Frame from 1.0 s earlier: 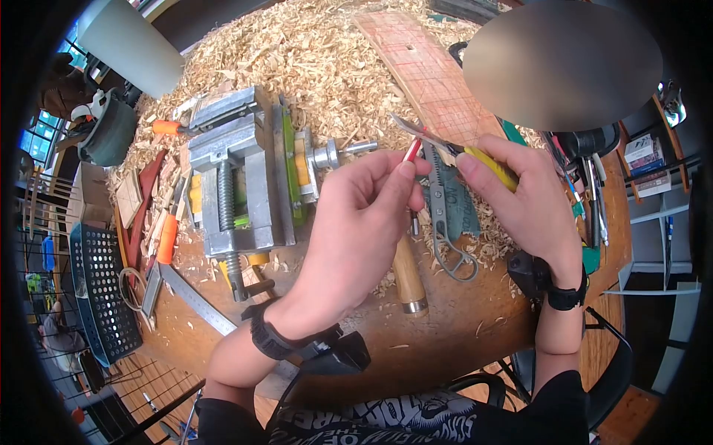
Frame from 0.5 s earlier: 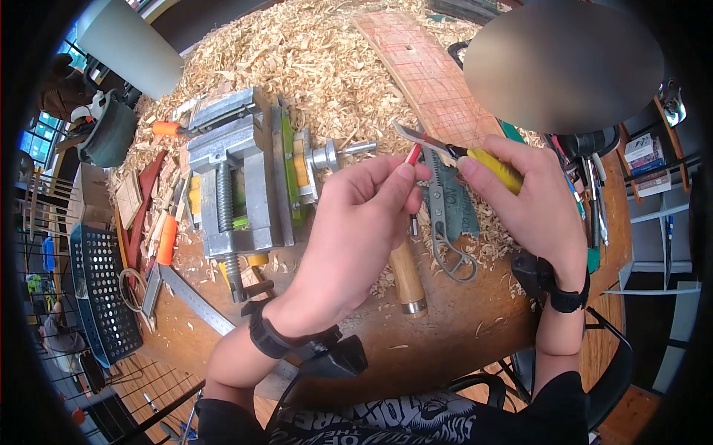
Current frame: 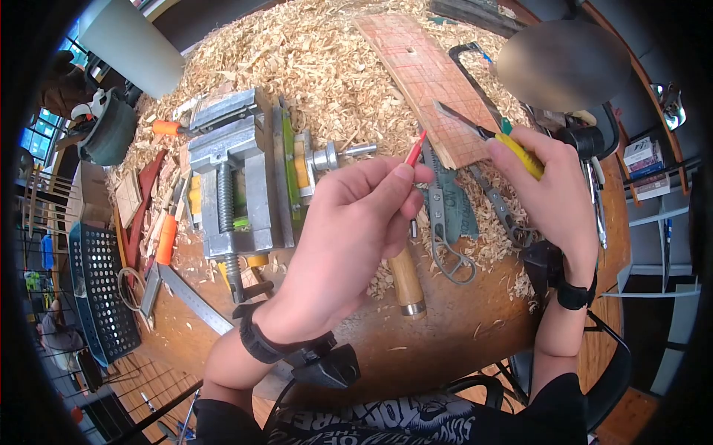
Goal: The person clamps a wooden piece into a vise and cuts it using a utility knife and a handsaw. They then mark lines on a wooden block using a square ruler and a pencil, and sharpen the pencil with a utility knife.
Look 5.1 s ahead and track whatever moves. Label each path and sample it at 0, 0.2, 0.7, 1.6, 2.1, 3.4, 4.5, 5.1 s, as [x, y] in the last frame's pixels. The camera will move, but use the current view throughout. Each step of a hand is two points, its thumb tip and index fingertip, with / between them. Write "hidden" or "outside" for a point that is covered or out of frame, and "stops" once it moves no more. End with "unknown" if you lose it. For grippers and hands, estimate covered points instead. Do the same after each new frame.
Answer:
yellow utility knife: [496, 137] [486, 141] [468, 157] [467, 158] [483, 139] [470, 151] [488, 138] [470, 153]
left hand: [408, 163]/[433, 173] [407, 163]/[434, 176] [408, 165]/[436, 176] [409, 163]/[431, 181] [405, 159]/[433, 175] [414, 164]/[432, 157] [400, 159]/[423, 152] [409, 156]/[437, 162]
right hand: [492, 150]/[500, 150] [482, 152]/[493, 157] [462, 171]/[492, 181] [462, 172]/[489, 180] [477, 149]/[492, 157] [464, 166]/[493, 178] [481, 151]/[505, 166] [464, 171]/[495, 182]

